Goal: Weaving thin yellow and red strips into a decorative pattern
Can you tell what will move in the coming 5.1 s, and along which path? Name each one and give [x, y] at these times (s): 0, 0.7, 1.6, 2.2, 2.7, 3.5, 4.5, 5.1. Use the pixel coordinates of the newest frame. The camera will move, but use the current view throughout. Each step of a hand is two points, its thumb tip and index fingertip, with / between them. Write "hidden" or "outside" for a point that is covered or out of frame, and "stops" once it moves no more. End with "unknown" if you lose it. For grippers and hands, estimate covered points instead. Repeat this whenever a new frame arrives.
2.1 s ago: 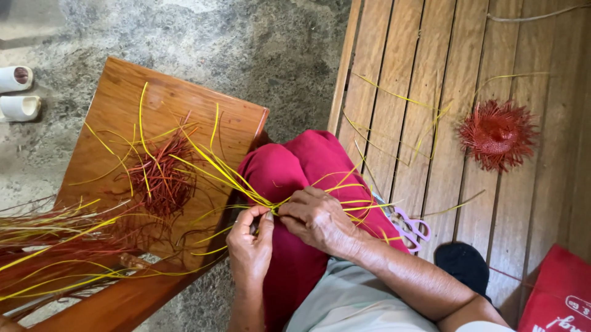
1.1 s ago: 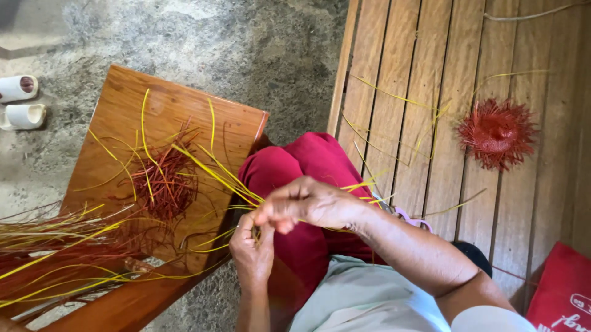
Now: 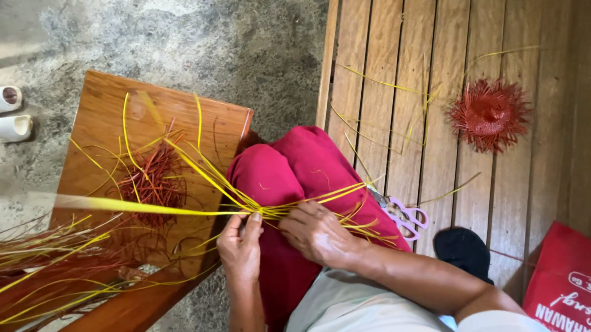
long thin yellow strip: [418, 115] [418, 115] [445, 128] outside outside [287, 176] [313, 162] [328, 150]
left hand: [255, 215]/[254, 210] [249, 211]/[248, 211] [251, 211]/[250, 208] [254, 211]/[251, 208] [256, 211]/[254, 207] [237, 215]/[258, 218] [256, 218]/[260, 211] [273, 219]/[274, 210]
right hand: [282, 229]/[281, 229] [438, 169]/[445, 177] [471, 158]/[471, 155] [536, 179]/[548, 198] [585, 203]/[578, 196] [262, 214]/[267, 210] [257, 213]/[270, 213] [268, 211]/[274, 210]

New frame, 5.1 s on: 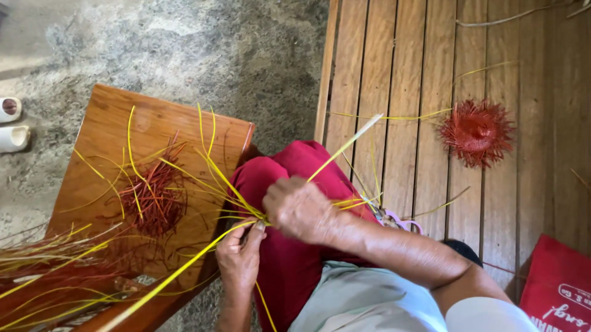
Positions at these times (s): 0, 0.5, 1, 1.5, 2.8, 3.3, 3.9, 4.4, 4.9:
bunch of yellow weaving strips: [263, 219] [266, 220] [259, 222] [252, 221] [257, 222] [263, 224] [259, 224] [256, 223] [270, 229]
long thin yellow strip: [328, 162] [295, 168] [308, 166] [287, 153] [292, 147] [293, 154] [287, 147] [297, 159] hidden
left hand: [275, 229]/[275, 221] [267, 231]/[268, 223] [261, 228]/[263, 224] [260, 232]/[257, 226] [266, 234]/[258, 228] [263, 229]/[263, 227] stops
right hand: [271, 221]/[276, 219] [274, 225]/[264, 223] [262, 231]/[258, 227] [256, 232]/[259, 231] [264, 236]/[258, 231] [282, 229]/[263, 226] [273, 237]/[254, 229] [259, 234]/[270, 225] [283, 249]/[279, 240]

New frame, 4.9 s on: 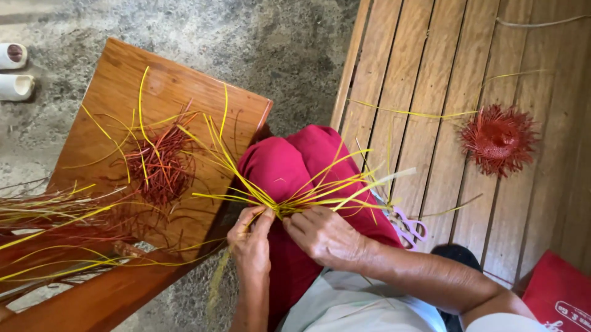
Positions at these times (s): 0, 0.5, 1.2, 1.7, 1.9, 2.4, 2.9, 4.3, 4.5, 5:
right hand: [290, 231]/[287, 221] [300, 199]/[286, 193] [280, 209]/[276, 205] [279, 206]/[275, 205] [276, 208]/[273, 204] [273, 205]/[273, 204] [283, 212]/[270, 210] [273, 213]/[275, 209] [273, 212]/[276, 209] [278, 210]/[272, 198]

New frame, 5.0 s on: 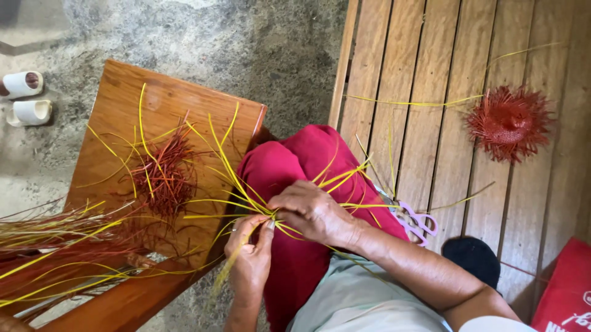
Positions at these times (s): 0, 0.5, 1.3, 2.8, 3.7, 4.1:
bunch of yellow weaving strips: [274, 215] [271, 217] [275, 214] [262, 212] [275, 215] [279, 213]
right hand: [275, 217]/[269, 206] [271, 236]/[274, 232] [289, 248]/[282, 237] [261, 224]/[256, 229] [287, 237]/[287, 234] [291, 236]/[291, 236]

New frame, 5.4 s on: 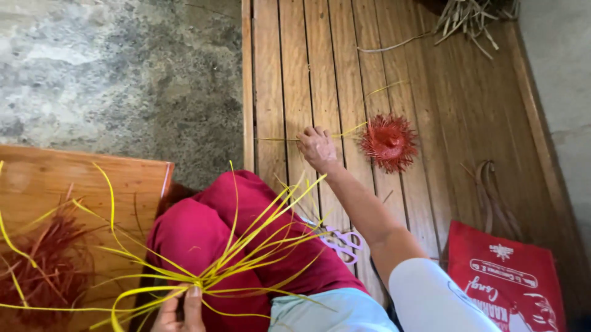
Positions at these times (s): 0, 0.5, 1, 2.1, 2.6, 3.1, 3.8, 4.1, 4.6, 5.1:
long thin yellow strip: [334, 136] [352, 128] [462, 88] [214, 291] [211, 306] [230, 214] hidden hidden hidden hidden
right hand: [299, 144]/[300, 140] [343, 122]/[338, 116] [396, 109]/[397, 108] [207, 284]/[204, 285] [200, 290]/[200, 287] [229, 250]/[233, 254] outside [293, 195]/[292, 187] [201, 290]/[199, 287] [202, 316]/[193, 301]

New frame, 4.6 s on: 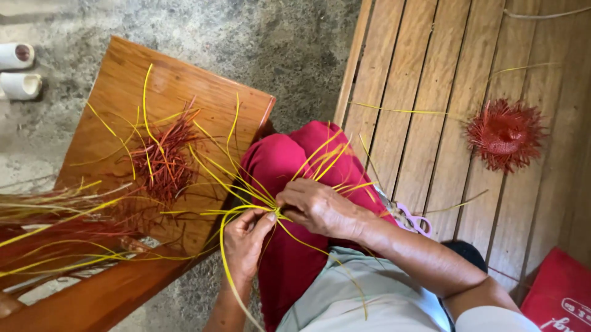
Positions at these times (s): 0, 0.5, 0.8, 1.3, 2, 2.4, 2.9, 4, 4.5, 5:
right hand: [280, 211]/[279, 207] [278, 230]/[274, 216] [279, 224]/[275, 220] [284, 225]/[271, 218] [267, 218]/[260, 213] [265, 215]/[262, 211] [284, 226]/[279, 225] [277, 218]/[270, 214] [279, 213]/[283, 209] [289, 213]/[295, 216]

